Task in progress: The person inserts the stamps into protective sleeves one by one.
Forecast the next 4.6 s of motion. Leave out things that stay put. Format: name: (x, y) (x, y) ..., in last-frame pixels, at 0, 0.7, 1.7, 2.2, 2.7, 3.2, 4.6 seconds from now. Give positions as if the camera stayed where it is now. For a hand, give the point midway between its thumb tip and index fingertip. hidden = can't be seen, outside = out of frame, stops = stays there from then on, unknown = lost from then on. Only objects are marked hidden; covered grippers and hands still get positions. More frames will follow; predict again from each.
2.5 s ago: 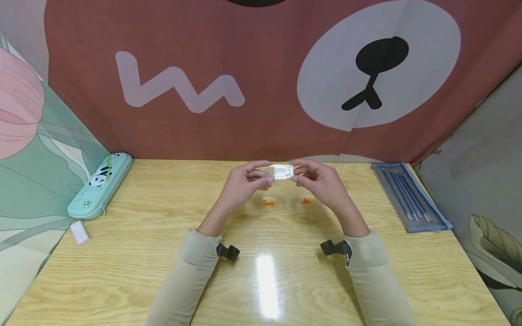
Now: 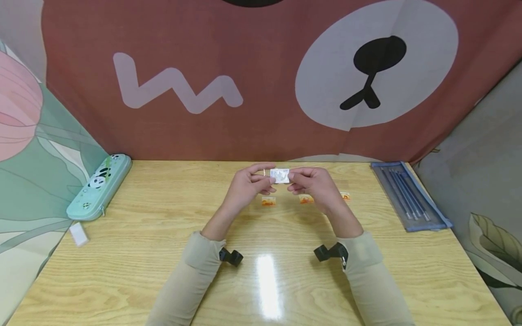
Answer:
white printed stamp: (280, 176) (278, 177) (278, 180) (278, 179) (280, 180) (276, 180) (227, 179)
clear plastic sleeve: (273, 176) (276, 177) (278, 180) (277, 179) (279, 180) (275, 180) (227, 179)
left hand: (277, 173) (278, 177) (281, 187) (279, 184) (284, 180) (281, 182) (230, 179)
right hand: (290, 174) (289, 176) (288, 175) (288, 175) (289, 175) (289, 176) (289, 189)

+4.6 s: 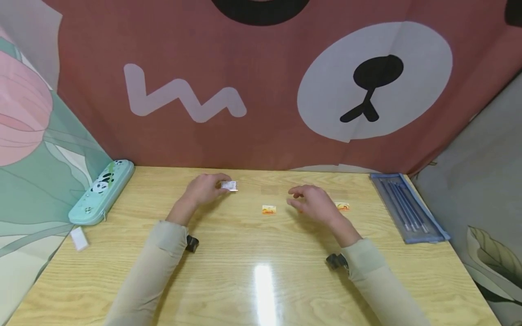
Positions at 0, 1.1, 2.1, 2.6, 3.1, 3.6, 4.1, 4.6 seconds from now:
orange and yellow stamp: (269, 209) (269, 209) (269, 209) (270, 209) (268, 211) (268, 210) (276, 202) (282, 189)
left hand: (232, 186) (239, 176) (268, 184) (268, 189) (267, 191) stops
right hand: (290, 197) (290, 195) (276, 208) (275, 210) (275, 212) (276, 209) (284, 203) (289, 187)

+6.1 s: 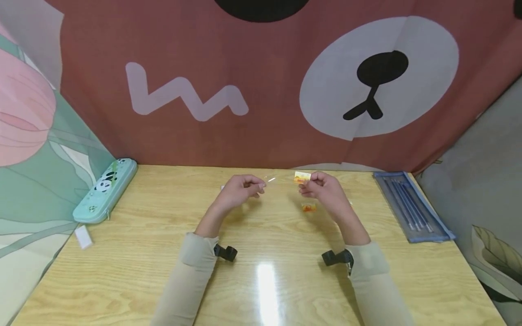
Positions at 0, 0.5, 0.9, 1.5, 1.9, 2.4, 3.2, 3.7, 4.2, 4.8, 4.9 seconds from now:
orange and yellow stamp: (302, 178) (297, 181) (298, 182) (299, 181) (295, 183) (292, 184) (289, 184) stops
right hand: (308, 184) (304, 181) (302, 179) (304, 179) (301, 181) (297, 182) stops

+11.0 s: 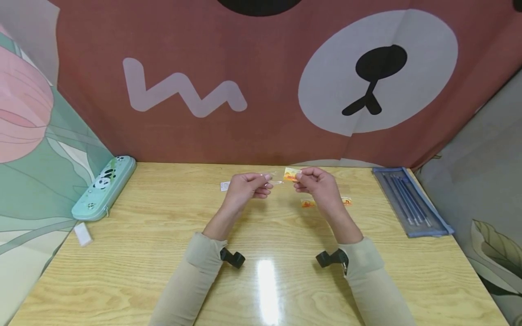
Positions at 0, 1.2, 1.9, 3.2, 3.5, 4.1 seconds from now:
orange and yellow stamp: (292, 175) (289, 182) (287, 181) (283, 184) stops
right hand: (298, 175) (294, 182) stops

